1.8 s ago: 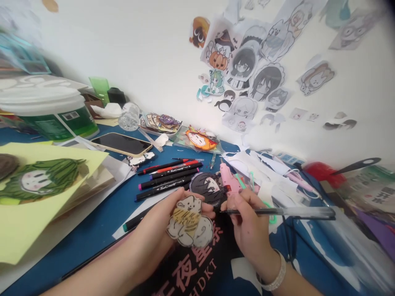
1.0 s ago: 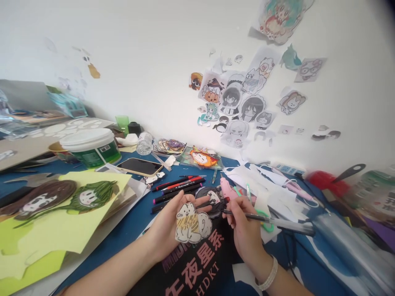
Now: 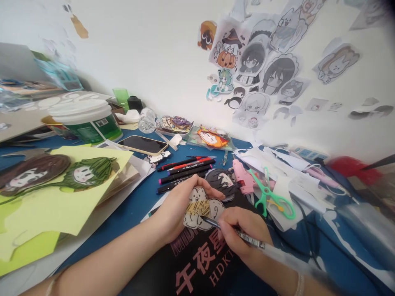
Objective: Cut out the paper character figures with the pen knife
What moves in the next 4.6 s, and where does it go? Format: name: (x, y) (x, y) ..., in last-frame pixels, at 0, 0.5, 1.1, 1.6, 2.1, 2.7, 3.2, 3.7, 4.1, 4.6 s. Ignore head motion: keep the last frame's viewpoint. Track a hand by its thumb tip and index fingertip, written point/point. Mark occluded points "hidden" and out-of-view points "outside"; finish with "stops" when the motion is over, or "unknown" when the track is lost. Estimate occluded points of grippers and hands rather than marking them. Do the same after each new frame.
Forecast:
pen knife with clear barrel: (256, 243) (254, 244) (255, 245) (255, 245) (255, 245) (255, 249) (252, 249) (252, 249) (253, 250) (255, 254)
left hand: (199, 175)/(209, 189) (201, 177)/(209, 190) (200, 177)/(210, 189) (201, 176)/(210, 190) (201, 177)/(211, 190) (202, 178)/(212, 193) (204, 181)/(213, 195) (205, 179)/(214, 196) (207, 180)/(214, 195) (208, 180)/(214, 195)
right hand: (223, 218)/(226, 240) (222, 219)/(225, 239) (222, 219)/(226, 240) (220, 222)/(227, 243) (219, 223)/(227, 244) (220, 226)/(224, 242) (216, 226)/(218, 241) (214, 227)/(219, 245) (217, 228)/(222, 246) (219, 232)/(222, 249)

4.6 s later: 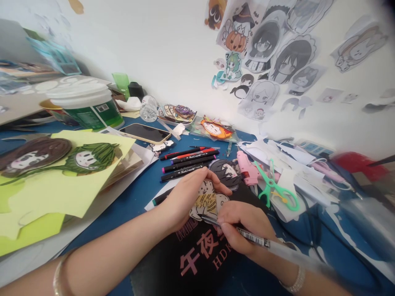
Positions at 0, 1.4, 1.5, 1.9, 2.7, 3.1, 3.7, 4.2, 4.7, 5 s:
white and yellow paper character cutout: (207, 203) (208, 200) (204, 193) (205, 200) (212, 201) (200, 179) (201, 185) (201, 182) stops
pen knife with clear barrel: (260, 242) (264, 255) (254, 257) (265, 232) (268, 222) (274, 238) (268, 254) (269, 252) stops
left hand: (212, 169)/(218, 185) (203, 164)/(213, 180) (195, 159)/(207, 174) (191, 160)/(204, 174) (205, 171)/(226, 182) (196, 163)/(206, 154) (203, 168)/(207, 163) (203, 167)/(209, 162) (201, 164)/(209, 161) (200, 164)/(208, 161)
right hand: (223, 220)/(227, 236) (228, 224)/(223, 237) (228, 224)/(221, 233) (243, 201)/(239, 196) (241, 185)/(234, 185) (245, 200)/(236, 200) (235, 218)/(225, 223) stops

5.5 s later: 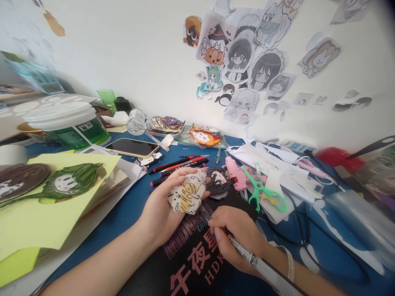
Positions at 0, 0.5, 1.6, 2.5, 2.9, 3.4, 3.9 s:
white and yellow paper character cutout: (188, 193) (188, 193) (189, 194) (196, 216) (198, 211) (209, 186) (209, 180)
pen knife with clear barrel: (253, 260) (253, 259) (253, 263) (255, 213) (246, 206) (258, 196) (259, 198)
left hand: (187, 176)/(194, 172) (188, 176)/(194, 172) (187, 177)/(196, 171) (192, 173)/(200, 182) (194, 173)/(202, 180) (201, 183)/(203, 180) (198, 179)/(199, 177)
right hand: (221, 226)/(211, 234) (222, 224)/(211, 232) (220, 229)/(210, 237) (217, 204)/(216, 200) (220, 209)/(220, 199) (233, 187)/(235, 179) (231, 181)/(236, 177)

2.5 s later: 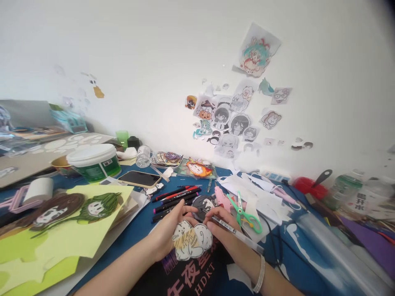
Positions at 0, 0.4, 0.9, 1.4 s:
white and yellow paper character cutout: (191, 241) (192, 236) (202, 212) (202, 207)
pen knife with clear barrel: (235, 232) (229, 227) (237, 218) (239, 221)
left hand: (189, 201)/(195, 209) (191, 201)/(196, 208) (196, 210)/(198, 207) (193, 207)/(194, 205)
right hand: (207, 225)/(207, 223) (210, 231)/(210, 222) (218, 211)/(221, 205) (218, 207)/(222, 204)

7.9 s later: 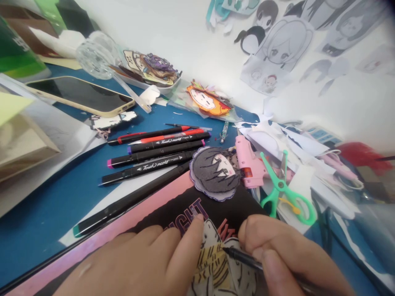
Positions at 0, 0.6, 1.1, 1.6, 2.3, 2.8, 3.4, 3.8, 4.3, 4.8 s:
white and yellow paper character cutout: (219, 267) (219, 267) (208, 237) (211, 223) (211, 233) (211, 257) stops
pen knife with clear barrel: hidden hidden (380, 288) outside hidden hidden hidden hidden hidden hidden

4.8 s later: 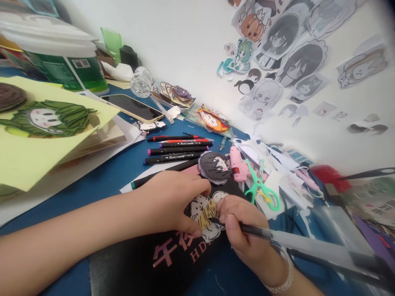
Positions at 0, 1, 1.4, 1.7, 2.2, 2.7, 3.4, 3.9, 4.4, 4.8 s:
right hand: (224, 211)/(225, 233) (228, 208)/(225, 226) (228, 210)/(227, 228) (227, 210)/(227, 230) (226, 214)/(227, 235) (225, 214)/(227, 234) (222, 219)/(228, 240) stops

